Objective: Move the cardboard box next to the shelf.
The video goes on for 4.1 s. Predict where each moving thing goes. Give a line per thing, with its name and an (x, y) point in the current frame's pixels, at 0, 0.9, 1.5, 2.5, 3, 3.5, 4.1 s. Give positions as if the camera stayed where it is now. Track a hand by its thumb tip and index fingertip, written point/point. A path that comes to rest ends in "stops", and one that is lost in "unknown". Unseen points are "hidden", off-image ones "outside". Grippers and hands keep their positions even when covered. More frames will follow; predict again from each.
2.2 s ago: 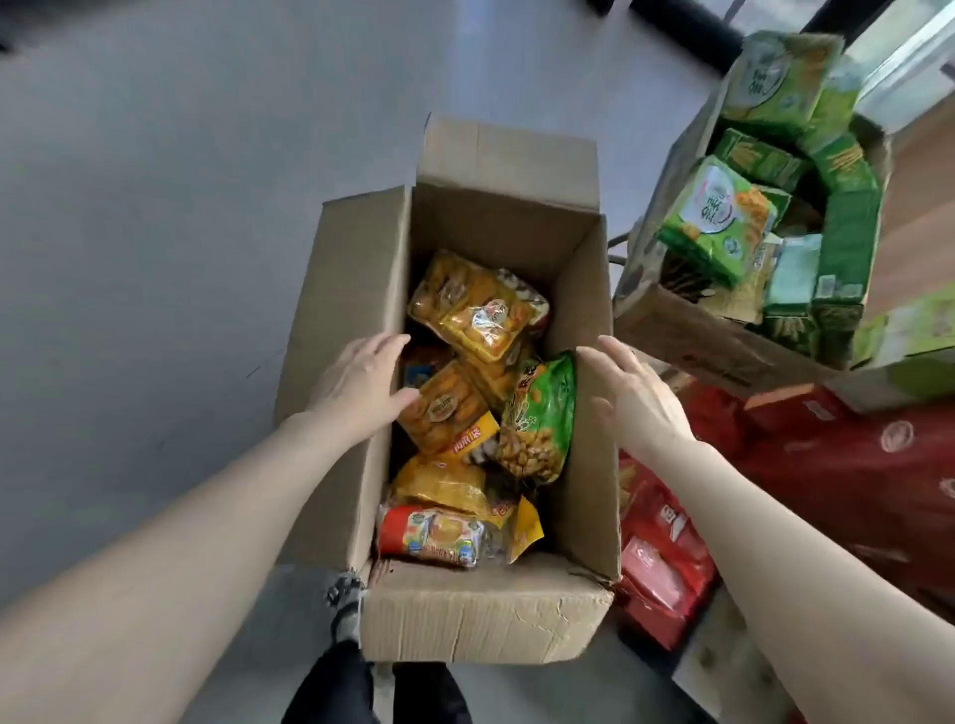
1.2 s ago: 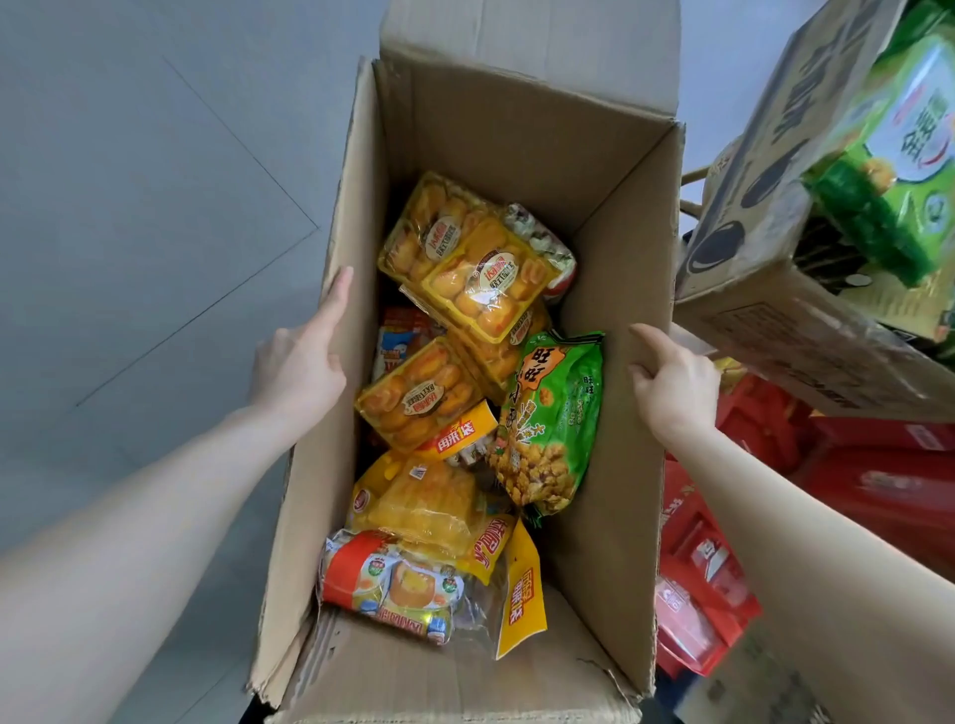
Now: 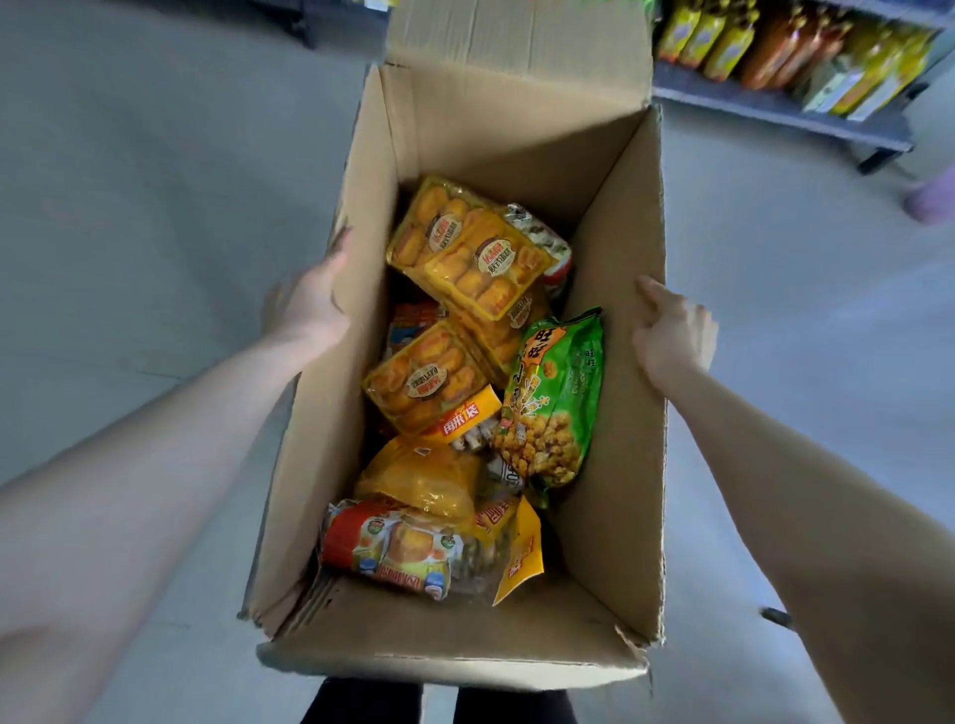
large cardboard box with open flaps: (480, 381) outside outside outside outside outside outside
left hand: (323, 304)/(348, 221) outside outside outside outside outside outside
right hand: (654, 332)/(640, 281) outside outside outside outside outside outside

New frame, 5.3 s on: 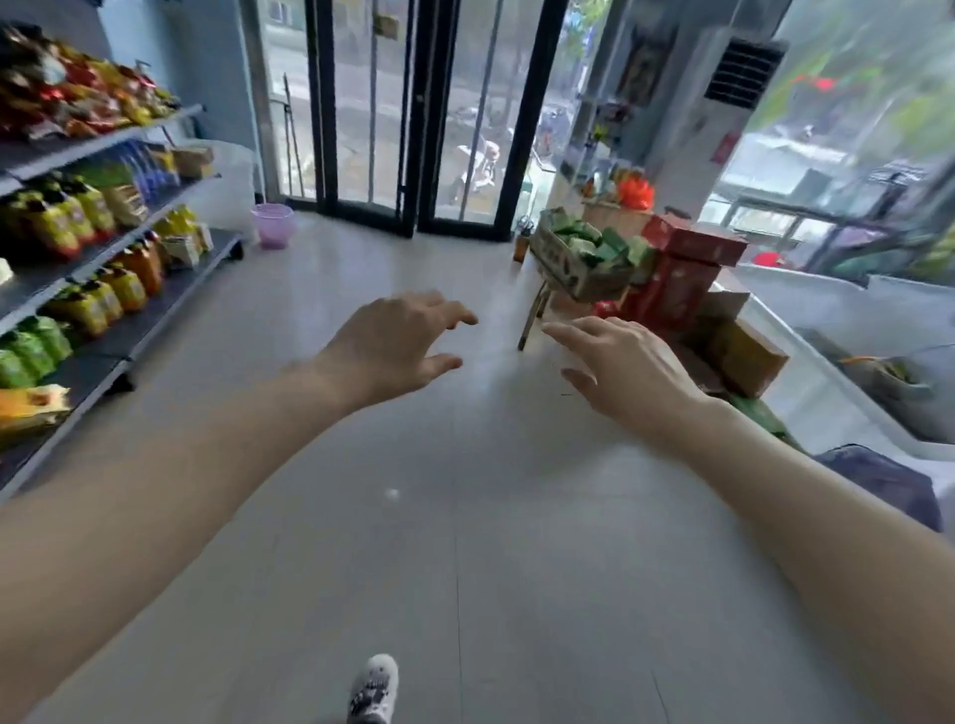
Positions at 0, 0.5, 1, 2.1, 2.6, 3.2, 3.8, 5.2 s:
cardboard box of green snack packs: (585, 257) (585, 257) (585, 257) (585, 257) (585, 257) (578, 251) (545, 241) (344, 249)
left hand: (461, 360)/(473, 318) (582, 257)/(589, 225) (608, 218)/(607, 194) (577, 215)/(573, 202) (563, 243)/(557, 233) (556, 244)/(550, 234) (521, 241)/(511, 229) (344, 271)/(309, 264)
right hand: (565, 373)/(549, 327) (639, 264)/(638, 237) (650, 222)/(651, 205) (611, 211)/(607, 206) (605, 239)/(598, 238) (605, 242)/(595, 242) (567, 225)/(556, 225) (327, 218)/(320, 224)

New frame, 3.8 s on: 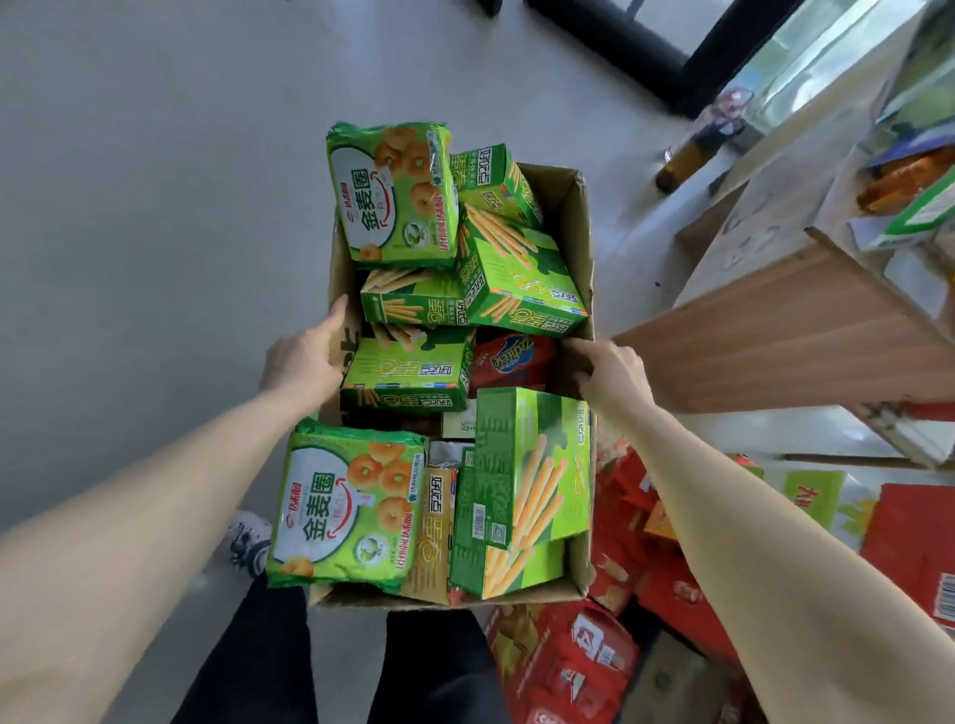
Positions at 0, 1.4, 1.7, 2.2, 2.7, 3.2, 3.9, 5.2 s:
cardboard box of green snack packs: (455, 385) outside outside outside outside outside outside outside
left hand: (327, 368)/(341, 294) outside outside outside outside outside outside outside
right hand: (589, 375)/(562, 338) outside outside outside outside outside outside outside

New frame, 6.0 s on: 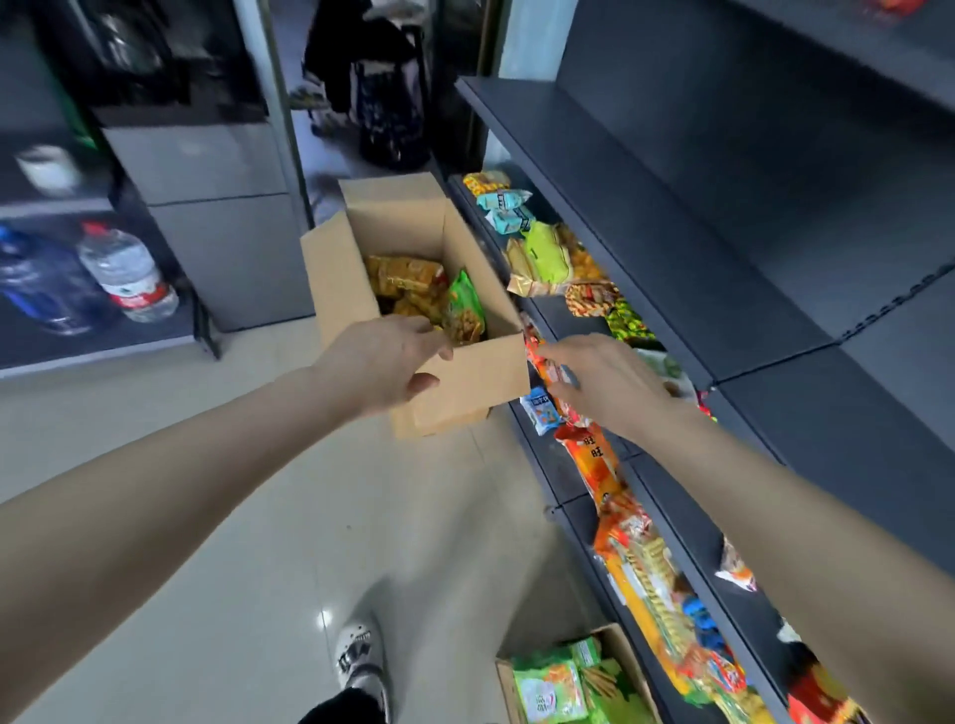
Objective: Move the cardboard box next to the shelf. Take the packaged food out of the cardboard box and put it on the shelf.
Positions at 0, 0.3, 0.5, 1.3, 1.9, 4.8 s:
yellow tray pack of small cakes: (421, 276) (421, 276) (421, 276) (421, 276) (421, 276) (441, 138)
yellow tray pack of small cakes: (385, 275) (385, 275) (385, 275) (385, 275) (385, 275) (421, 125)
left hand: (441, 380)/(452, 351) (386, 268)/(400, 247) (377, 229)/(389, 215) (357, 210)/(377, 200) (387, 253)/(402, 241) (412, 98)/(415, 96)
right hand: (555, 384)/(544, 358) (481, 288)/(473, 262) (461, 251)/(455, 229) (406, 225)/(414, 219) (407, 266)/(425, 259) (443, 124)/(471, 117)

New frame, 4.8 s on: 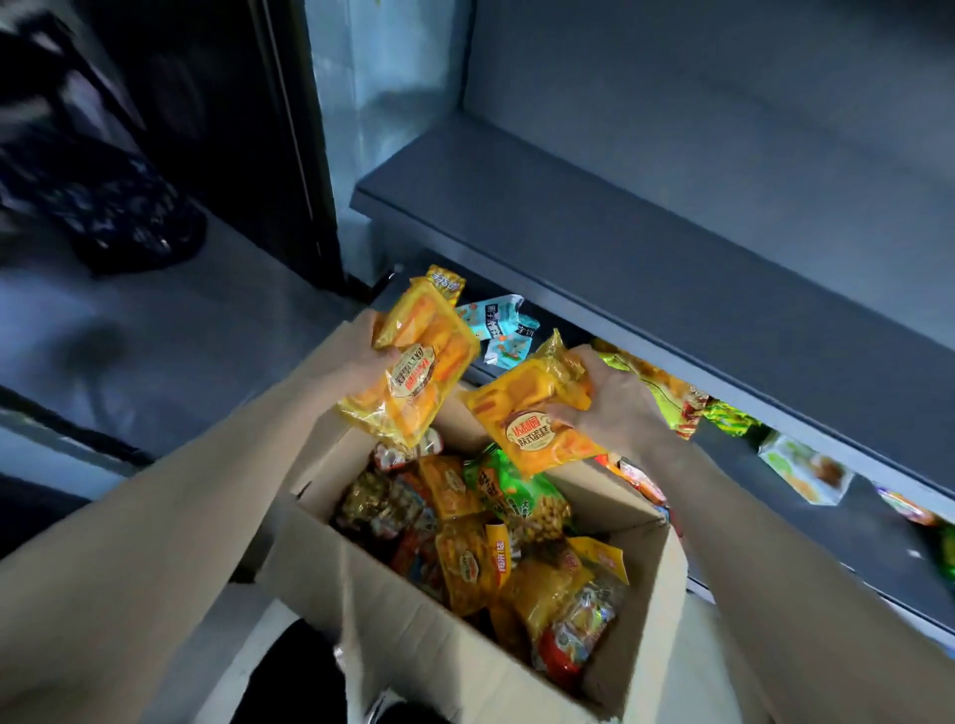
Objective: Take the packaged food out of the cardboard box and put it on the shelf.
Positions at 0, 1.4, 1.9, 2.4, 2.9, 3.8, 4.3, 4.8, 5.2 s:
yellow tray pack of small cakes: (533, 413) hidden hidden outside outside outside stops
yellow tray pack of small cakes: (412, 363) outside outside outside outside outside outside outside outside
left hand: (398, 348)/(383, 328) outside outside outside outside outside outside outside outside
right hand: (544, 403)/(568, 352) outside outside outside outside outside outside outside outside

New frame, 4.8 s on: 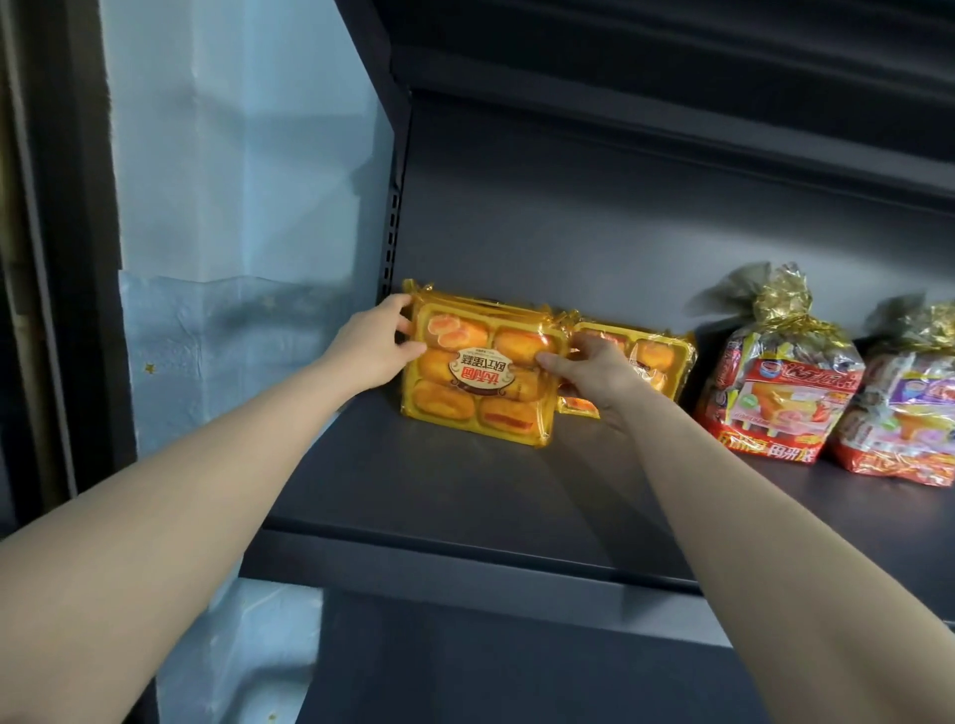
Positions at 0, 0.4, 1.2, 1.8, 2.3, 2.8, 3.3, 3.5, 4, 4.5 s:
yellow tray pack of small cakes: (480, 370) (478, 369) (523, 400) hidden hidden hidden hidden hidden hidden hidden
left hand: (424, 345)/(410, 295) (424, 355)/(414, 311) (919, 552)/(939, 502) outside outside outside outside outside outside outside
right hand: (538, 356)/(559, 341) (551, 359)/(574, 325) outside outside outside outside outside outside outside outside

